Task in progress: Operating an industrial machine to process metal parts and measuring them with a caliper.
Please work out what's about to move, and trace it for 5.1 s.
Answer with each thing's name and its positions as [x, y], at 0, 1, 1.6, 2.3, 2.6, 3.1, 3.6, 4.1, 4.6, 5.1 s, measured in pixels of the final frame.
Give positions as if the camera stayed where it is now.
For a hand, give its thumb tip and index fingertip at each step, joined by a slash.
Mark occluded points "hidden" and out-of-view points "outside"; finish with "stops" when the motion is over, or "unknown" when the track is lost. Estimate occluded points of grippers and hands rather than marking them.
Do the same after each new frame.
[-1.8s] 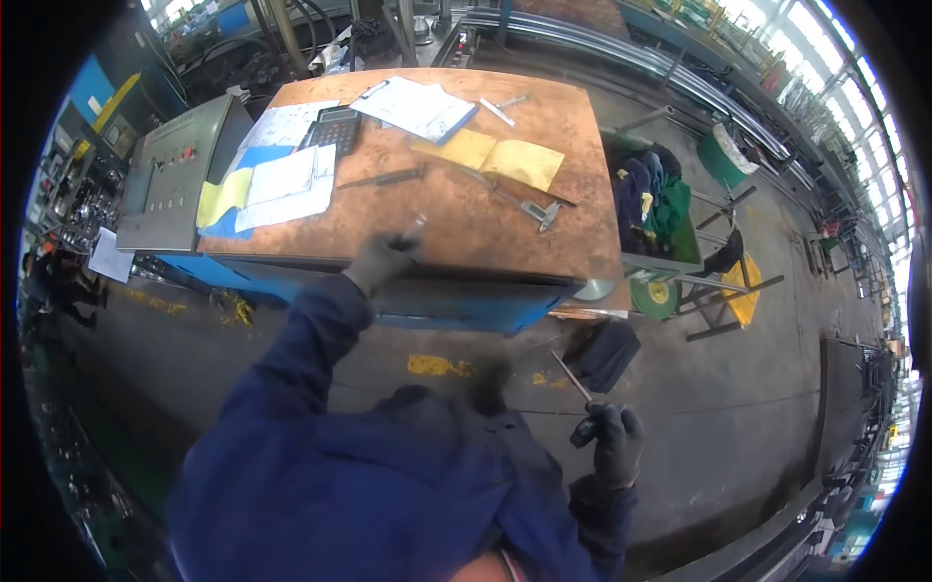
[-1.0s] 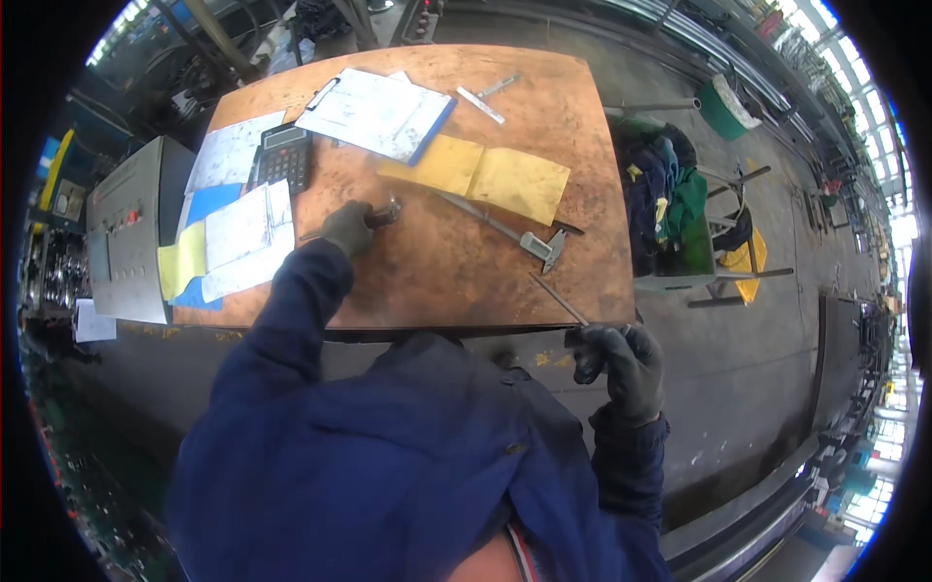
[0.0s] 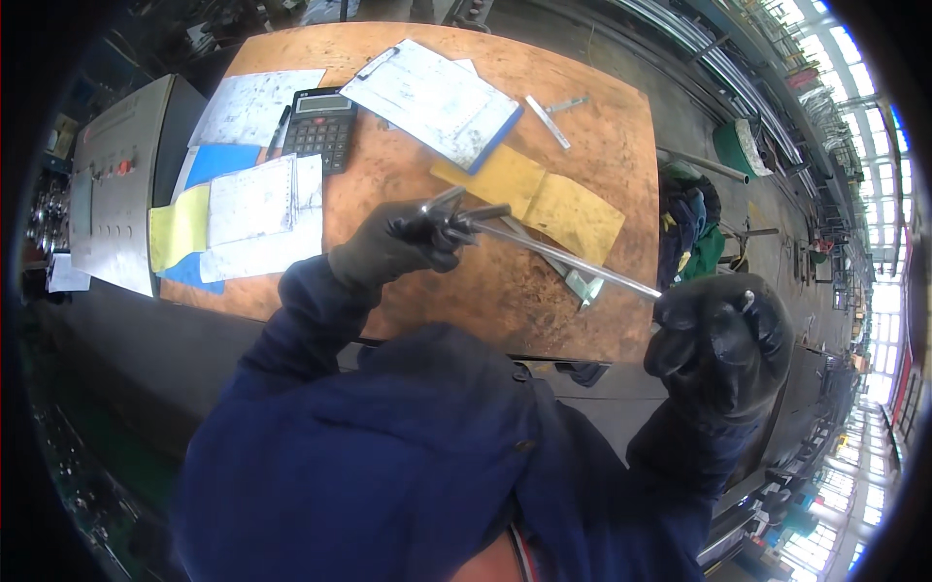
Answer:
long silver hex key: [582, 265] [583, 304] [552, 274] [539, 271] [555, 361] [527, 531] outside outside outside outside
dark metal vernier caliper: [449, 224] [452, 282] [472, 312] [443, 241] [415, 221] hidden hidden hidden hidden hidden
short silver hex key: [441, 199] [448, 256] [458, 288] [446, 218] [424, 216] hidden hidden hidden hidden hidden
left hand: [439, 263]/[462, 218] [431, 310]/[449, 300] [435, 329]/[464, 324] [442, 269]/[456, 247] [405, 230]/[417, 224] [596, 493]/[608, 468] [572, 553]/[574, 554] outside outside outside
right hand: [730, 316]/[704, 299] [711, 332]/[694, 311] [610, 259]/[582, 210] [595, 293]/[569, 228] [585, 391]/[583, 358] [573, 473]/[579, 455] outside outside outside outside

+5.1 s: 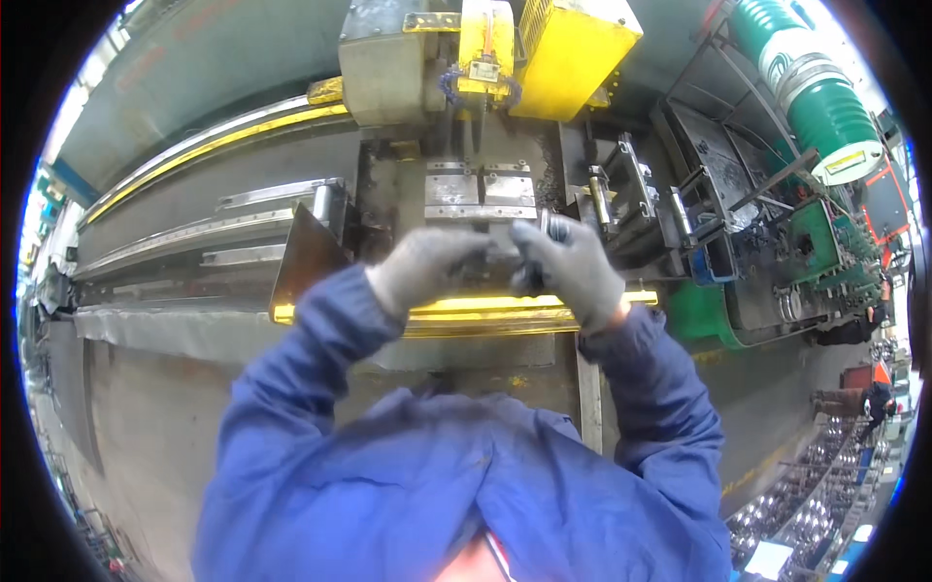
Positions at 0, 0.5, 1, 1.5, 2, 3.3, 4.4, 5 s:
long silver hex key: [507, 237] [484, 105] [472, 112] hidden hidden hidden hidden hidden
left hand: [481, 260]/[500, 253] [478, 147]/[487, 138] [476, 155]/[484, 147] [480, 154]/[483, 151] [489, 157]/[494, 153] [511, 161]/[521, 170] [505, 157]/[512, 164] [478, 141]/[488, 151]
right hand: [521, 232]/[525, 249] [485, 104]/[495, 121] [478, 108]/[487, 121] [474, 120]/[487, 128] [471, 126]/[469, 125] [482, 122]/[466, 136] [486, 155]/[475, 157] [450, 127]/[443, 141]

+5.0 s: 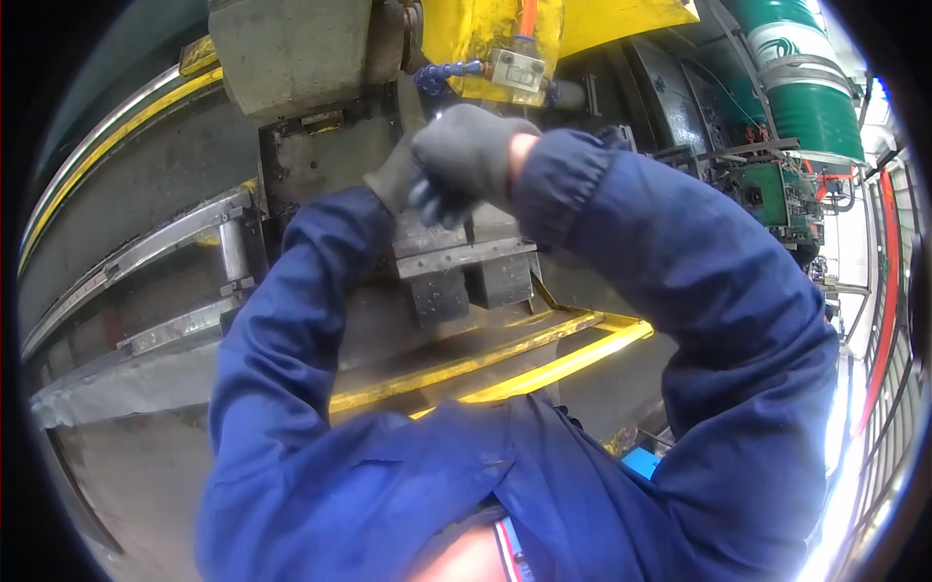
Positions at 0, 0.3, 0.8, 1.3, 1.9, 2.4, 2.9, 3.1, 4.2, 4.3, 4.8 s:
long silver hex key: hidden [496, 151] [463, 195] [414, 168] [413, 161] [452, 145] [456, 141] [449, 149] [469, 186] [470, 180] [464, 151]
left hand: [453, 138]/[466, 151] [455, 180]/[471, 185] [377, 177]/[384, 171] [369, 176]/[382, 167] [385, 158]/[366, 149] [409, 125]/[403, 111] [422, 129]/[416, 104] [402, 147]/[404, 119] [552, 249]/[553, 247] [562, 248]/[565, 247] [524, 261]/[530, 267]
right hand: [434, 154]/[423, 179] [526, 176]/[499, 189] [550, 235]/[534, 224] [464, 177]/[457, 165] [449, 171]/[451, 168] [461, 174]/[468, 166] [470, 164]/[479, 158] [477, 165]/[482, 164] [475, 222]/[487, 217] [496, 200]/[507, 192] [481, 136]/[484, 131]

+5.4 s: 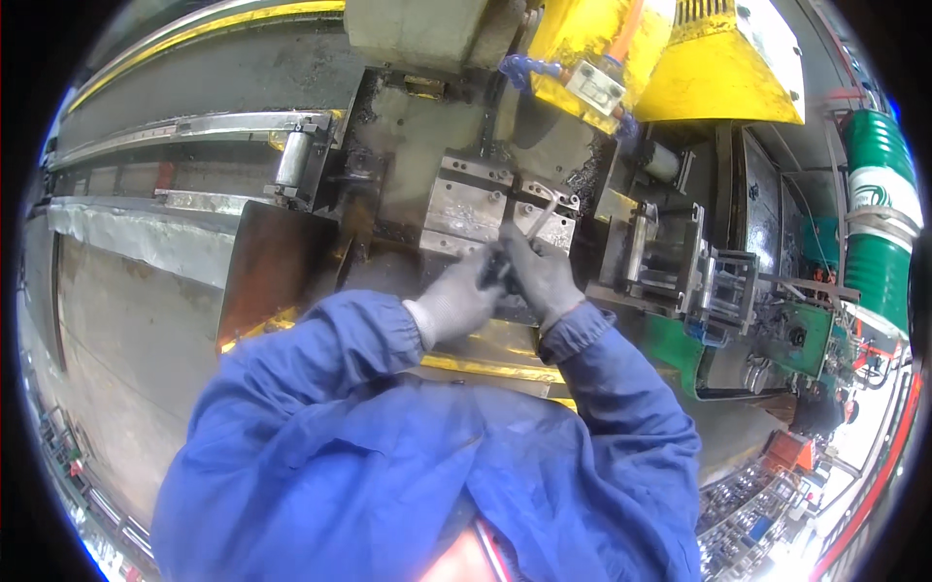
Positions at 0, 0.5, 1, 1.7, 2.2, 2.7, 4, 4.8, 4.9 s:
long silver hex key: [539, 223] [462, 197] [466, 168] [490, 253] [520, 195] [566, 209] [578, 157] [568, 182] [557, 185]
left hand: [507, 282]/[512, 260] [427, 212]/[421, 207] [443, 167]/[431, 166] [492, 289]/[495, 302] [507, 305]/[512, 306] [507, 249]/[512, 229] [546, 203]/[538, 200] stops
right hand: [511, 227]/[504, 255] [522, 217]/[523, 196] [518, 201]/[510, 189] [515, 235]/[512, 231] [538, 222]/[544, 220] [560, 193]/[551, 203] [580, 172]/[571, 188] [588, 199]/[582, 186] [590, 199]/[586, 193]

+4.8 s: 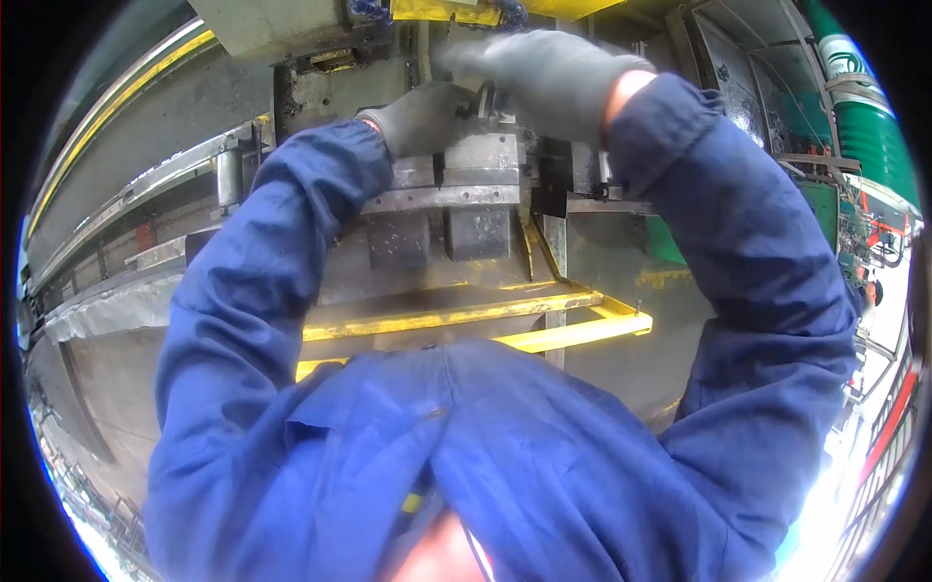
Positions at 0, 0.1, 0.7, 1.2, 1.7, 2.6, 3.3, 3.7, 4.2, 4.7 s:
long silver hex key: [485, 96] [472, 103] [480, 69] [459, 70] [468, 97] [491, 69] [491, 71] [491, 73] [480, 85] [470, 99]
left hand: [478, 127]/[471, 124] [476, 127]/[469, 126] [468, 130]/[473, 115] [475, 117]/[470, 113] [464, 109]/[466, 103] [476, 126]/[474, 122] [469, 127]/[467, 120] [472, 124]/[469, 120] [473, 136]/[471, 129] [455, 128]/[460, 121]
right hand: [503, 104]/[495, 94] [502, 103]/[499, 99] [483, 97]/[491, 89] [490, 108]/[496, 101] [479, 89]/[494, 84] [487, 109]/[497, 122] [498, 141]/[509, 155] [518, 107]/[536, 135] [431, 63]/[432, 98] [459, 138]/[452, 168]

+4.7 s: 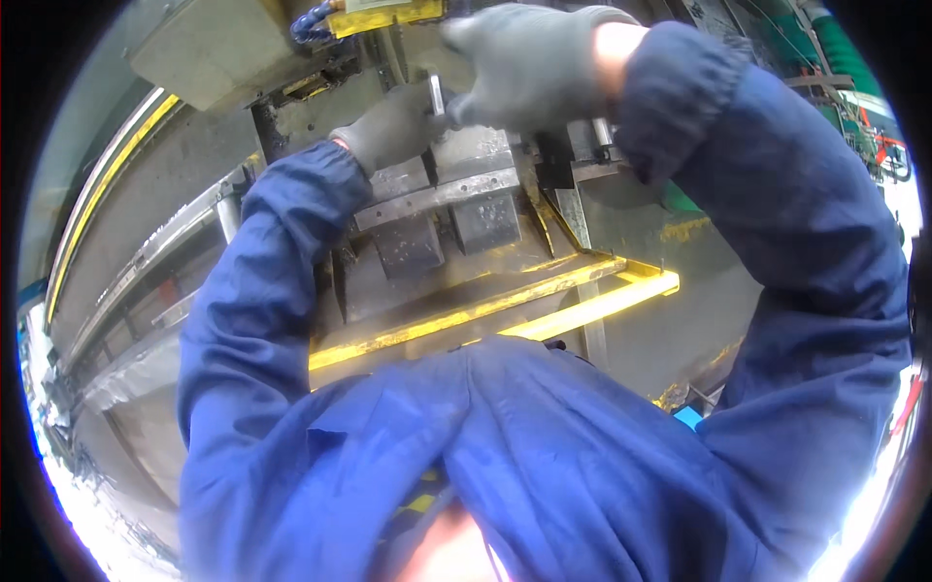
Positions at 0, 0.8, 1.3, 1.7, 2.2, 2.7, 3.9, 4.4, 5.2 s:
long silver hex key: [437, 96] [455, 66] [449, 70] [445, 73] [440, 77] [420, 85] hidden [462, 111] hidden
left hand: [435, 127]/[439, 118] [459, 125]/[452, 122] [443, 122]/[447, 114] [449, 124]/[452, 116] [456, 132]/[451, 120] [457, 121]/[460, 111] [465, 129]/[460, 113] [457, 125]/[450, 115] [459, 127]/[458, 119]
right hand: [426, 141]/[430, 171] [463, 78]/[489, 84] [471, 104]/[501, 96] [427, 125]/[484, 135] [470, 86]/[483, 96] [471, 82]/[470, 82] [478, 99]/[521, 125] [459, 106]/[493, 128] [470, 95]/[480, 97]

